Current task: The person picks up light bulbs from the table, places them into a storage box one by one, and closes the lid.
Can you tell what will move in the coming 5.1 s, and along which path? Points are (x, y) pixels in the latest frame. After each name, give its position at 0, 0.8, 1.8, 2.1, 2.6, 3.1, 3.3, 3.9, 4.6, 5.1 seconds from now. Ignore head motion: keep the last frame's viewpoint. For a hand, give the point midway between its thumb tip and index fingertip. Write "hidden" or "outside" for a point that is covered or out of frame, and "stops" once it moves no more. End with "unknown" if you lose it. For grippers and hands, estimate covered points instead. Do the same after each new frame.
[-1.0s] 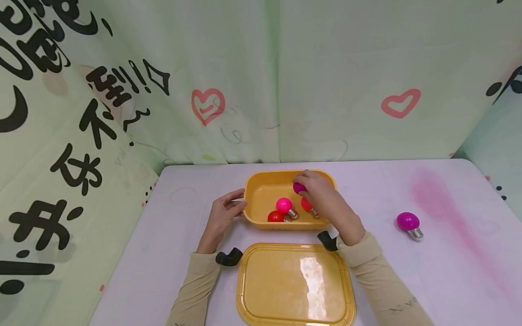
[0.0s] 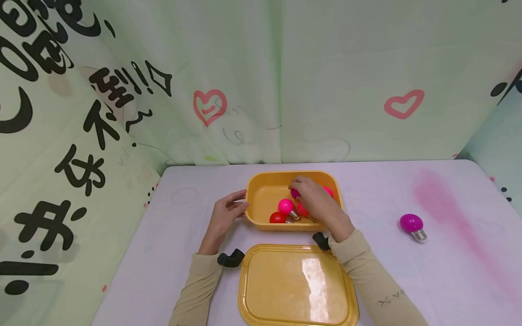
purple light bulb: (413, 225) (413, 225) (413, 225) (413, 225) (413, 225) (413, 225) (413, 225) (413, 225) (409, 221) (399, 211)
right hand: (298, 194) (298, 195) (323, 193) (333, 194) (354, 195) (372, 200) (378, 202) (396, 211) (405, 222) (393, 213)

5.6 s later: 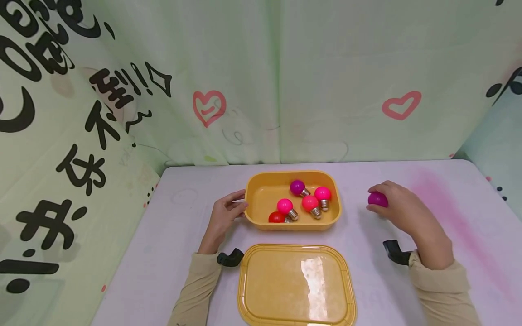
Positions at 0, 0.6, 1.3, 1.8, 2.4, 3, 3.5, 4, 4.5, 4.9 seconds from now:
purple light bulb: (378, 200) (352, 193) (321, 192) (302, 191) (293, 191) (290, 193) (289, 193) (292, 194) (295, 196) (297, 202)
right hand: (373, 202) (347, 195) (319, 193) (302, 194) (293, 192) (291, 194) (290, 192) (291, 195) (295, 197) (299, 201)

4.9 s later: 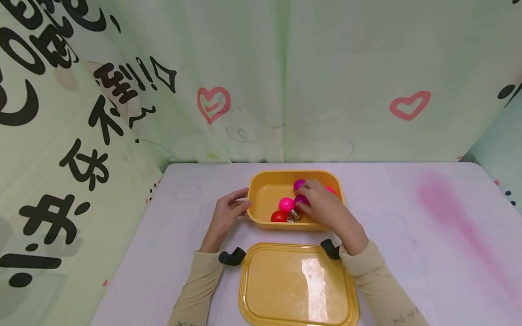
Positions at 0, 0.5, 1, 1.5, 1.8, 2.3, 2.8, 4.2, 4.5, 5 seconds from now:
yellow box lid: (299, 284) (299, 284) (299, 284) (299, 284) (299, 284) (299, 284) (299, 284) (299, 284) (299, 282) (300, 272)
left hand: (258, 195) (257, 194) (250, 198) (246, 209) (245, 219) (247, 234) (253, 247) (256, 255) (255, 250) (253, 241)
right hand: (303, 200) (310, 202) (323, 204) (342, 214) (349, 224) (349, 242) (345, 253) (348, 261) (348, 256) (350, 245)

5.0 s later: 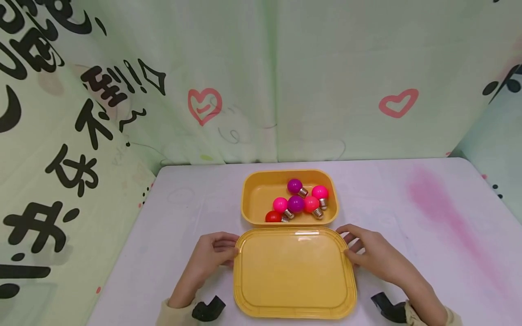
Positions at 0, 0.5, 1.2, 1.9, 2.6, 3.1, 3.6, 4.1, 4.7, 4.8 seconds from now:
yellow box lid: (294, 272) (292, 252) (289, 227) (287, 207) (287, 195) (291, 195) (290, 191) (288, 191) (289, 195) (289, 195)
left hand: (248, 242) (244, 227) (238, 206) (233, 192) (234, 186) (240, 190) (241, 190) (244, 194) (248, 197) (248, 197)
right hand: (344, 243) (345, 227) (347, 209) (349, 191) (349, 187) (348, 191) (345, 187) (343, 185) (341, 190) (341, 189)

